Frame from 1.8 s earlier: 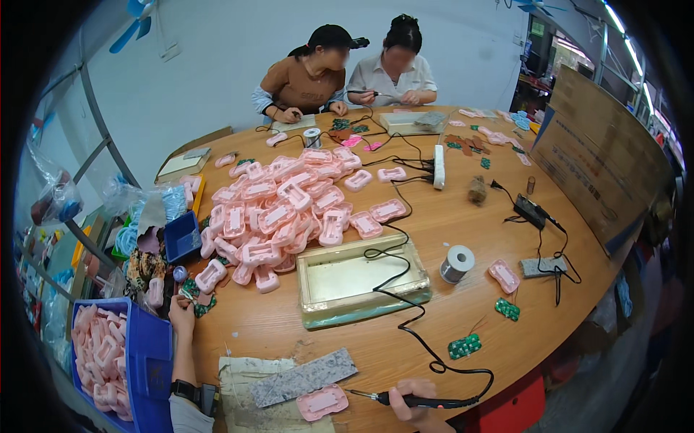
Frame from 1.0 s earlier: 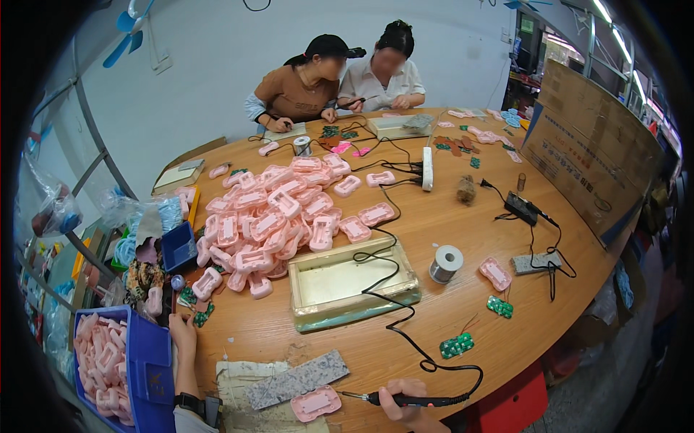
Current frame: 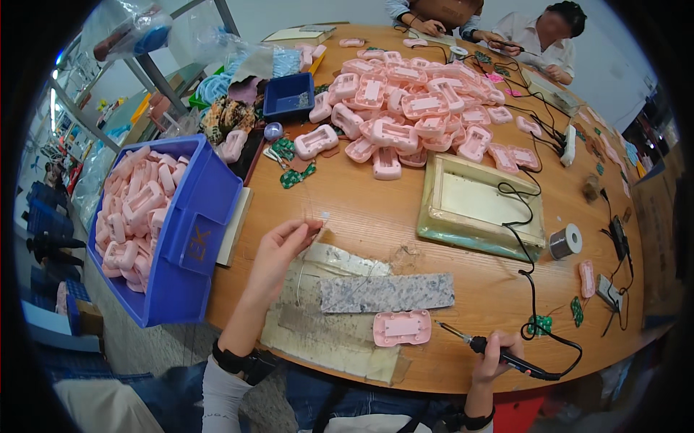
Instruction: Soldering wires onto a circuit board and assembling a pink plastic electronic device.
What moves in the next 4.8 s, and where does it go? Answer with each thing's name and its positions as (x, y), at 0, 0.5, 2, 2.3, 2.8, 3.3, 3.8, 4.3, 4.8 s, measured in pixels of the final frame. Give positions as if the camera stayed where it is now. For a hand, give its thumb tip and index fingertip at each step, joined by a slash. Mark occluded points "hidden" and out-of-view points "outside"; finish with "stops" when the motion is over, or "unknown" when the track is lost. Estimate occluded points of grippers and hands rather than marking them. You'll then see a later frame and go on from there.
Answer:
green circuit board with wires: (318, 233) (330, 244) (300, 208) (310, 219) (316, 222) (317, 222) (314, 226) (312, 234) (308, 234)
left hand: (304, 227)/(316, 225) (334, 257)/(328, 234) (294, 218)/(285, 203) (296, 222)/(295, 209) (303, 205)/(291, 209) (307, 219)/(292, 206) (306, 224)/(294, 214) (302, 228)/(305, 213) (299, 218)/(304, 215)

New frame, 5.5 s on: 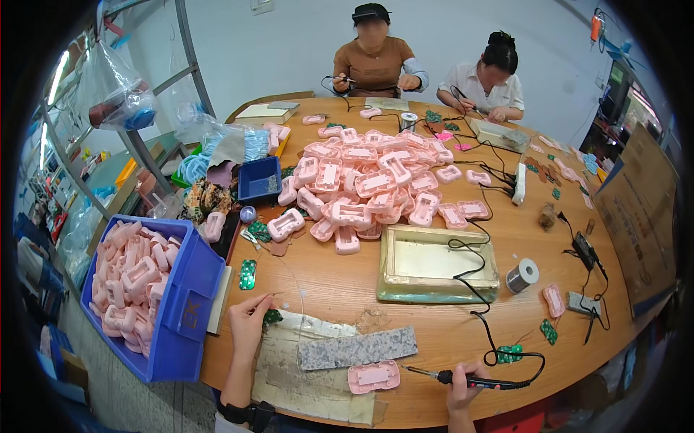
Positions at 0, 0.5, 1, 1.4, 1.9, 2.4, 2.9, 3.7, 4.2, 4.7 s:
soldering iron: (453, 378) (468, 370) (460, 372) (462, 375) (450, 375) (443, 375) (438, 375) stops
green circuit board with wires: (271, 317) (301, 374) (325, 393) (339, 392) (356, 392) (360, 391) stops
left hand: (266, 299)/(272, 300) (296, 358)/(300, 354) (338, 375)/(338, 373) (350, 388)/(346, 383) (370, 384)/(369, 378) stops
right hand: (457, 367)/(463, 377) (474, 355)/(478, 367) (468, 355)/(474, 368) (470, 357)/(477, 367) (458, 362)/(467, 370) (449, 368)/(450, 373) (442, 370)/(446, 373) (435, 374)/(449, 368) (439, 372)/(449, 376) (440, 371)/(451, 376)

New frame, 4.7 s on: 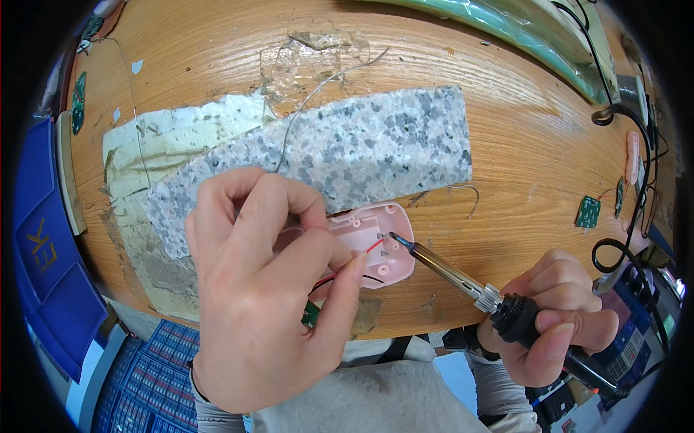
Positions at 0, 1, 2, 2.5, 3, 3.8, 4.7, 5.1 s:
soldering iron: (520, 320) (522, 325) (496, 344) (503, 344) (512, 336) (570, 286) (586, 264) (592, 224)
pink plastic shell: (360, 245) (360, 245) (360, 245) (360, 245) (360, 245) (379, 353) (209, 240) hidden
green circuit board with wires: (310, 307) (306, 293) (308, 293) (308, 294) (308, 294) (268, 300) hidden hidden
right hand: (552, 342)/(554, 326) (526, 342)/(552, 316) (483, 375)/(529, 353) (495, 374)/(536, 352) (505, 360)/(545, 341) (597, 281)/(589, 290) (611, 257)/(592, 270) (615, 206)/(606, 230)

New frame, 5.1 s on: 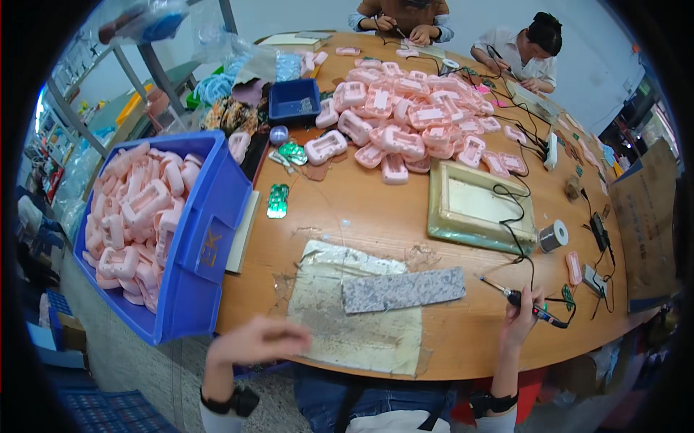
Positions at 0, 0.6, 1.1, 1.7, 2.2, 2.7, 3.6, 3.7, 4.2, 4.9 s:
pink plastic shell: (325, 146) (312, 154) (402, 391) (382, 396) (411, 327) (414, 323) (427, 355) (427, 357) (416, 326) (415, 320)
short piece of solder wire: (410, 285) (410, 285) (410, 285) (410, 285) (410, 285) (410, 285) (410, 285) (410, 285) (410, 285) (428, 262)
left hand: (299, 349)/(307, 338) (323, 155)/(313, 133) (393, 362)/(404, 348) (372, 409)/(393, 396) (400, 353)/(408, 331) (403, 348)/(413, 328) (410, 364)/(432, 333) (414, 369)/(432, 334) (414, 349)/(416, 315) (426, 265)/(421, 259)
right hand: (529, 287)/(530, 300) (526, 298)/(525, 312) (528, 293)/(526, 307) (529, 294)/(528, 311) (524, 296)/(525, 310) (516, 296)/(520, 302) (524, 296)/(527, 300) (523, 295)/(526, 298) (520, 294)/(524, 287) (528, 291)/(528, 287)

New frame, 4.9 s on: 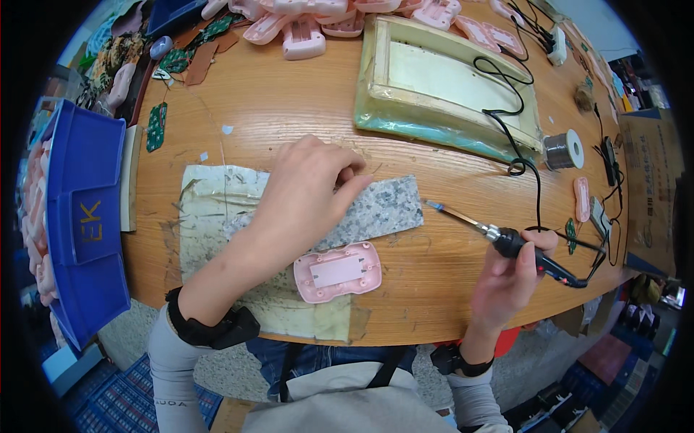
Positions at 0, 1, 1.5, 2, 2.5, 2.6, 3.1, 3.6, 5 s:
soldering iron: (514, 245) (472, 288) (458, 288) (450, 289) (448, 287) (446, 288) (442, 293) (444, 297) (443, 302)
short piece of solder wire: (367, 173) (357, 279) (357, 277) (357, 281) (356, 281) (356, 280) (357, 280) (357, 283) (360, 289)
left hand: (360, 180)/(353, 168) (341, 291)/(339, 280) (342, 291)/(341, 279) (341, 294)/(340, 284) (335, 290)/(337, 284) (334, 289)/(337, 283) (334, 289)/(336, 283) (333, 292)/(334, 287) (338, 299)/(339, 292)
right hand: (531, 247)/(532, 236) (487, 272)/(501, 281) (468, 279)/(490, 275) (454, 283)/(483, 276) (451, 282)/(481, 275) (450, 284)/(481, 274) (455, 291)/(478, 291) (455, 298)/(476, 296) (462, 298)/(481, 297)

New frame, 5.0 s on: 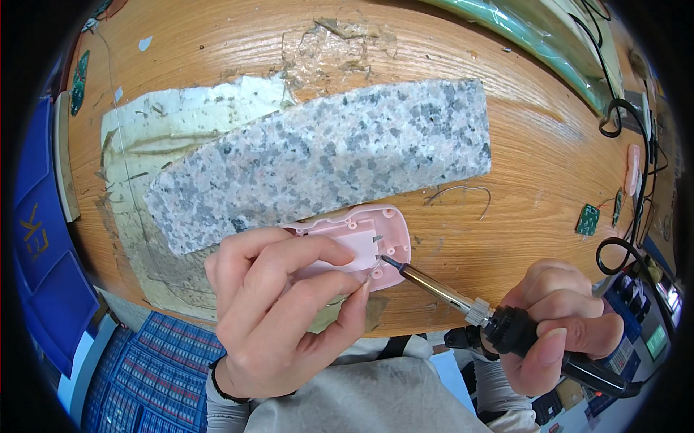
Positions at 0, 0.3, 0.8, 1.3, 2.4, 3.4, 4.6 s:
soldering iron: (515, 332) (519, 336) (550, 335) (543, 313) (541, 298) (532, 294) (527, 279)
green circuit board with wires: hidden hidden hidden hidden (85, 192) (128, 211) (151, 243)
short piece of solder wire: (372, 272) (374, 274) (228, 195) outside outside hidden hidden
left hand: (337, 288)/(338, 286) (338, 292)/(342, 289) (234, 216)/(205, 198) outside (101, 224)/(69, 176) (140, 193)/(125, 191) (119, 199)/(120, 199)
right hand: (554, 347)/(568, 328) (549, 348)/(565, 332) (578, 347)/(587, 324) (569, 302)/(564, 308) (566, 281)/(562, 292) (560, 274)/(559, 294) (554, 258)/(554, 277)

